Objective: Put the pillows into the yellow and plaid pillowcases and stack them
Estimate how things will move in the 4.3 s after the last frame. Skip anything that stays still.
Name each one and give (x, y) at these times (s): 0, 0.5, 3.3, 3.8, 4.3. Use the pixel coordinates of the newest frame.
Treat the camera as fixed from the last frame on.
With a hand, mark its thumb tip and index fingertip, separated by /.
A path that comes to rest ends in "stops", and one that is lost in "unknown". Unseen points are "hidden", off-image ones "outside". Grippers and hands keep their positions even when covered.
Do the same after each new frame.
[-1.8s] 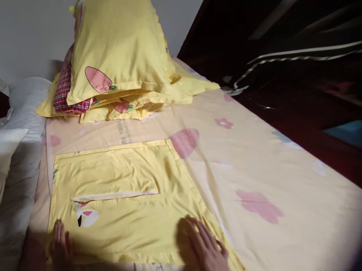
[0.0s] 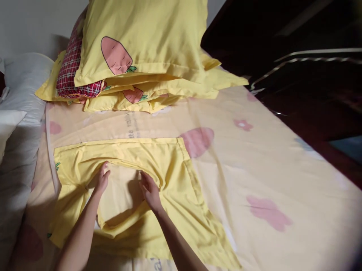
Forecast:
white pillow: (8, 126) (8, 126) outside outside hidden
right hand: (140, 181)/(140, 171) (122, 245)/(116, 234) outside unknown

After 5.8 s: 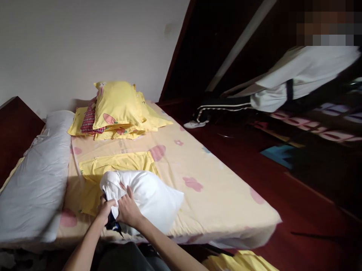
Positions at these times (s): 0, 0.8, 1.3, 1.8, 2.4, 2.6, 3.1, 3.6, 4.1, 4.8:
yellow pillowcase: (113, 169) (113, 169) (113, 169) (106, 164) (104, 154) (105, 152) (108, 151) (111, 148) (115, 141) (119, 142)
white pillow: (144, 199) (157, 186) (164, 179) (160, 177) (156, 176) (156, 177) (152, 175) (153, 177) (150, 176) (151, 183)

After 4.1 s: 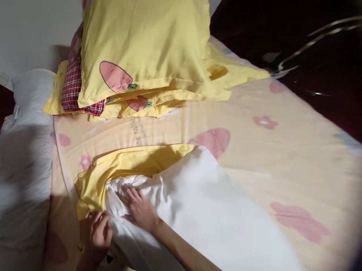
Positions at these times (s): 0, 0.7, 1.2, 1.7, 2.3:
yellow pillowcase: (110, 169) (120, 173) (119, 173) (122, 191) (112, 216)
white pillow: (198, 217) (195, 223) (193, 217) (187, 222) (183, 220)
left hand: (107, 222)/(112, 217) (112, 192)/(113, 198) (112, 191)/(113, 198) (126, 205)/(126, 213) (110, 220)/(111, 211)
right hand: (119, 212)/(116, 189) (117, 225)/(112, 210) (138, 227)/(133, 195) (121, 196)/(118, 199) (153, 269)/(131, 255)

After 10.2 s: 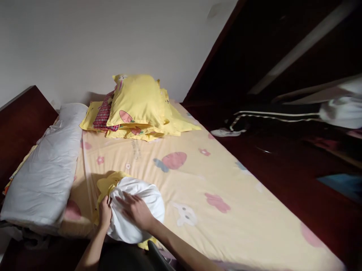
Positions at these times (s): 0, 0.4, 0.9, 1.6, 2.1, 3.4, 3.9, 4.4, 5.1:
yellow pillowcase: (107, 188) (111, 185) (107, 193) (110, 200) (112, 198) (112, 191) (114, 191) (114, 190) (117, 204)
white pillow: (136, 210) (133, 214) (136, 208) (139, 202) (143, 217) (126, 224) (128, 225) (127, 215) (146, 230)
left hand: (112, 199)/(112, 203) (104, 201)/(104, 209) (108, 215)/(111, 212) (124, 229)/(127, 223) (115, 226)/(116, 229) (126, 194)/(128, 197) (125, 194)/(129, 199) (127, 199)/(129, 205) (133, 228)/(138, 227)
right hand: (120, 211)/(116, 195) (115, 219)/(108, 206) (119, 204)/(119, 199) (118, 208)/(113, 200) (151, 210)/(146, 195) (124, 198)/(123, 198) (126, 214)/(121, 202) (122, 209)/(121, 204) (141, 185)/(141, 173)

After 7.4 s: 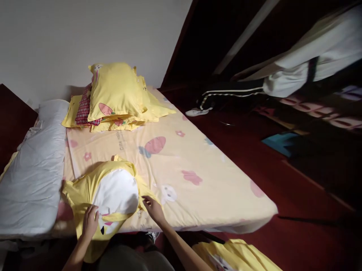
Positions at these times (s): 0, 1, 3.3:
yellow pillowcase: (93, 192) (111, 179) (120, 179)
white pillow: (116, 193) (122, 197) (127, 198)
left hand: (96, 211)/(99, 206) (95, 186)/(98, 184) unknown
right hand: (142, 200)/(139, 198) (149, 191)/(147, 186) (162, 192)/(162, 192)

